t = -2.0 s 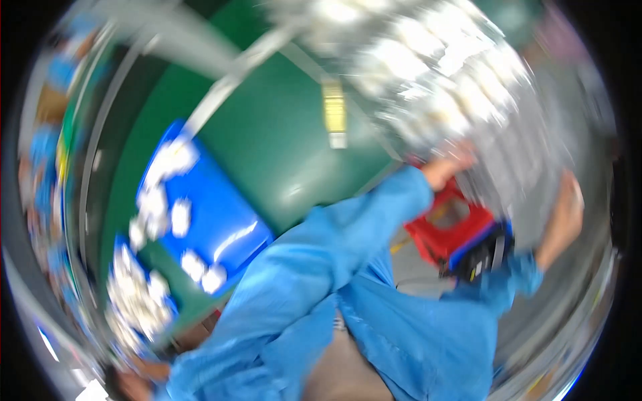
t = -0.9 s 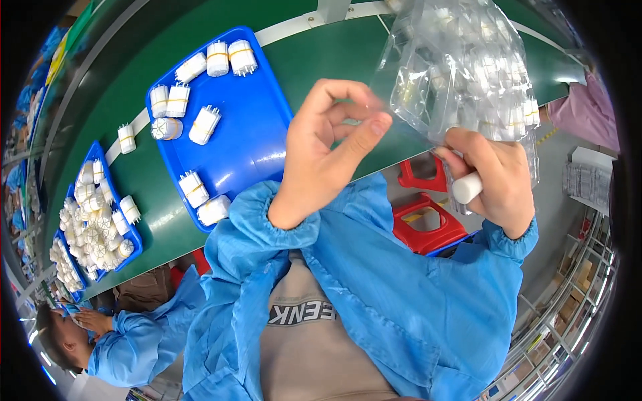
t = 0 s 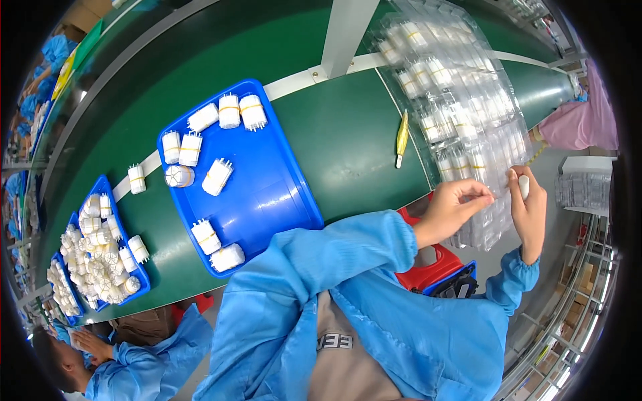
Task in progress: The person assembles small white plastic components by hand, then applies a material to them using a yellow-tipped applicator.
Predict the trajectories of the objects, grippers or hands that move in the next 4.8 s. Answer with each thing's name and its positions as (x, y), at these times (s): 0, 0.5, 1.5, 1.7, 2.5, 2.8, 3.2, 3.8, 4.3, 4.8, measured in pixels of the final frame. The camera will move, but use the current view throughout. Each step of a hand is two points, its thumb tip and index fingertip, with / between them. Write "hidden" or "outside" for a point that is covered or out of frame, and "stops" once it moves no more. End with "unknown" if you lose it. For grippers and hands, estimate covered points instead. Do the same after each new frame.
clear plastic blister tray: (463, 115) (481, 134) (457, 109) stops
white applicator tube: (524, 186) (530, 187) (422, 183) (382, 179) (278, 162) (278, 165) (324, 170) (354, 166) (340, 189) (336, 188)
blue plastic tray: (239, 180) (239, 180) (239, 180) (239, 180) (239, 180) (239, 180) (237, 179) (205, 203) stops
banded bundle of white plastic parts: (217, 176) (217, 176) (221, 175) (233, 175) (271, 187) (266, 196) (205, 229) (271, 225) (319, 202) (319, 202)
left hand: (487, 201)/(490, 197) (490, 223)/(490, 222) (239, 185)/(212, 161) (246, 185)/(227, 164) (273, 201)/(267, 175) (276, 200)/(265, 176) (218, 225)/(197, 215) (288, 225)/(260, 198) (324, 208)/(314, 184) (322, 206)/(313, 179)
right hand: (513, 176)/(513, 174) (523, 170)/(517, 174) (412, 169)/(398, 174) (367, 161)/(364, 172) (257, 151)/(283, 164) (277, 137)/(293, 153) (294, 157)/(298, 133) (337, 151)/(335, 159) (353, 175)/(351, 193) (343, 169)/(344, 189)

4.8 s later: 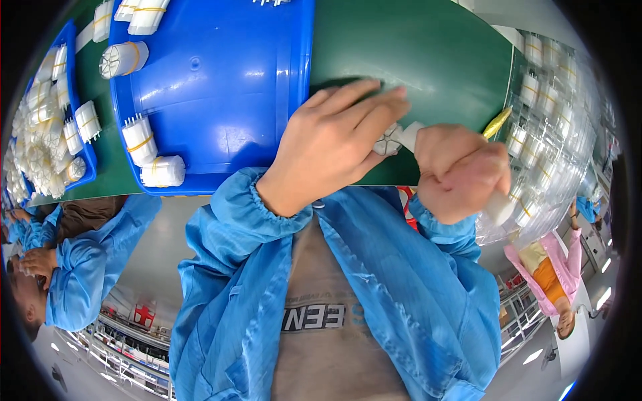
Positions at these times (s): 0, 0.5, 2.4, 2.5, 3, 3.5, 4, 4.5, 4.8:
white applicator tube: (453, 170) (457, 169) (434, 168) (431, 169) (433, 144) (569, 238) (526, 236) (468, 185) (455, 187)
banded bundle of white plastic parts: (385, 139) (382, 138) (359, 139) (359, 140) (358, 134) (573, 199) hidden hidden hidden
banded bundle of white plastic parts: (124, 59) (124, 59) (124, 59) (124, 59) (124, 59) (301, 136) (391, 133) (390, 139) (392, 139)
left hand: (382, 143)/(399, 110) (360, 143)/(399, 109) (348, 153)/(388, 85) (345, 154)/(386, 83) (158, 63)/(87, 53) (326, 155)/(315, 89) (378, 145)/(403, 109) (372, 150)/(405, 119) (383, 145)/(412, 111)
right hand: (491, 168)/(457, 173) (494, 177)/(461, 179) (452, 171)/(441, 176) (435, 174)/(429, 179) (396, 160)/(401, 105) (565, 207)/(574, 204) (548, 260)/(526, 245) (501, 189)/(465, 191) (473, 177)/(444, 183)

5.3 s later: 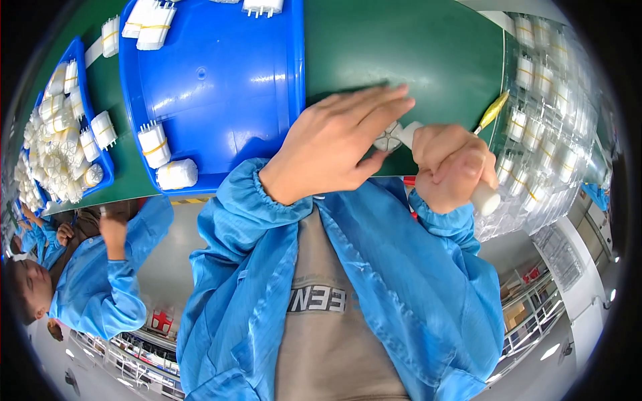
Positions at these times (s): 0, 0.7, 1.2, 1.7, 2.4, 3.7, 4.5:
white applicator tube: (448, 166) (446, 165) (435, 168) (435, 168) (390, 151) (467, 168) (452, 163)
banded bundle of white plastic parts: (387, 135) (377, 139) (370, 144) (364, 144) (358, 136) hidden hidden
banded bundle of white plastic parts: (156, 27) (156, 27) (156, 27) (156, 27) (166, 20) (390, 132) (381, 137)
left hand: (383, 145)/(412, 106) (368, 158)/(394, 100) (374, 151)/(402, 85) (356, 155)/(396, 99) (185, 20)/(137, 21) (382, 146)/(410, 113) (366, 149)/(403, 117)
right hand: (468, 162)/(438, 164) (473, 169)/(442, 172) (446, 160)/(426, 166) (453, 175)/(431, 179) (366, 167)/(357, 118) (487, 161)/(463, 172) (465, 158)/(444, 162)

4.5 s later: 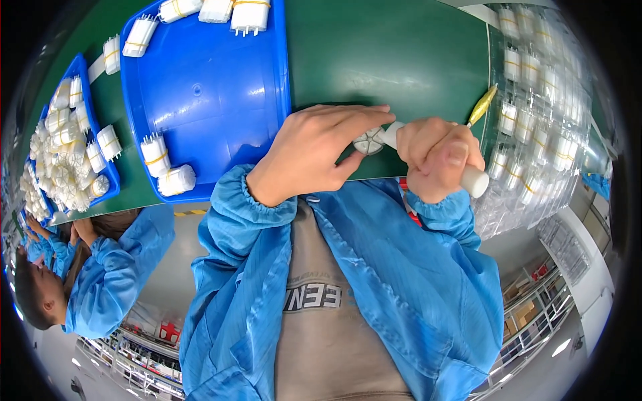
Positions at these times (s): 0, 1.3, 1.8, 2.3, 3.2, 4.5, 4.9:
white applicator tube: (434, 157) (424, 157) (432, 164) (424, 160) (582, 190) (441, 155) (447, 165)
banded bundle of white plastic parts: (368, 138) (358, 138) (354, 142) (346, 142) (581, 173) hidden hidden
banded bundle of white plastic parts: (250, 14) (250, 14) (250, 14) (250, 14) (302, 67) (379, 139) (374, 139)
left hand: (355, 150)/(388, 117) (346, 152)/(378, 109) (351, 157)/(369, 112) (346, 150)/(366, 102) (293, 90)/(291, 40) (375, 162)/(393, 121) (368, 154)/(387, 122)
right hand: (445, 150)/(428, 158) (442, 155)/(424, 163) (452, 160)/(429, 164) (445, 154)/(428, 164) (579, 175)/(587, 177) (454, 144)/(430, 156) (476, 161)/(446, 172)

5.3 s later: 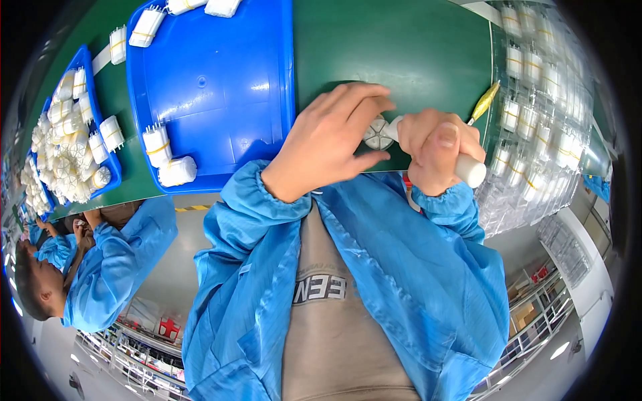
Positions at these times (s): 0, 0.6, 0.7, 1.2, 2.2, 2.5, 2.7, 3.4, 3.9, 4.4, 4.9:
white applicator tube: (434, 149) (429, 152) (447, 152) (432, 157) (572, 204) (594, 137) (601, 206) (463, 157) (460, 157) (450, 151) (443, 158)
banded bundle of white plastic parts: (378, 132) (371, 134) (368, 134) (371, 138) (568, 172) (585, 115) hidden hidden hidden hidden hidden
banded bundle of white plastic parts: (223, 7) (223, 7) (223, 7) (223, 7) (258, 25) (375, 132) (375, 131) (380, 134) (377, 140) (372, 140) (369, 139)
left hand: (375, 145)/(393, 109) (374, 146)/(390, 104) (369, 150)/(384, 108) (362, 150)/(396, 111) (274, 42)/(260, 4) (368, 142)/(396, 117) (380, 145)/(396, 115) (367, 147)/(406, 113) (366, 148)/(402, 92) (356, 149)/(397, 93) (363, 156)/(393, 90)
right hand: (447, 129)/(421, 147) (425, 135)/(412, 144) (455, 144)/(434, 157) (433, 147)/(417, 159) (550, 174)/(566, 161) (585, 121)/(597, 125) (602, 189)/(592, 174) (480, 152)/(447, 160) (480, 149)/(449, 157) (470, 139)/(443, 155) (460, 147)/(431, 162)

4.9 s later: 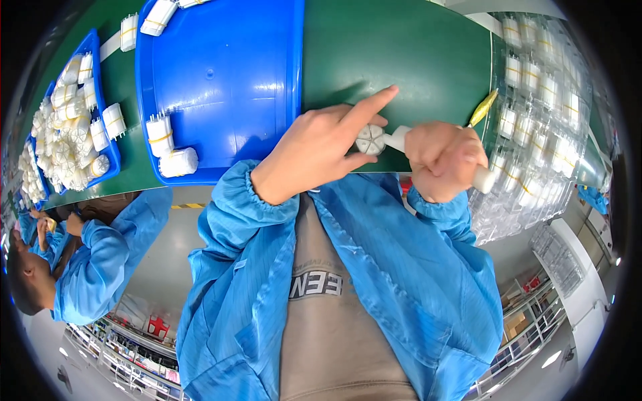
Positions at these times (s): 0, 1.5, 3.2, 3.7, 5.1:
white applicator tube: (442, 158) (529, 202) (441, 164) (446, 158) (424, 153)
banded bundle of white plastic parts: (370, 139) (521, 186) hidden hidden hidden
banded bundle of white plastic parts: (193, 2) (207, 11) (379, 134) (379, 133) (370, 139)
left hand: (363, 156)/(396, 92) (219, 17)/outside (371, 148)/(398, 117) (372, 150)/(396, 115) (362, 151)/(392, 98)
right hand: (459, 147)/(431, 162) (507, 186)/(519, 149) (454, 148)/(433, 163) (465, 156)/(444, 162) (407, 139)/(401, 146)

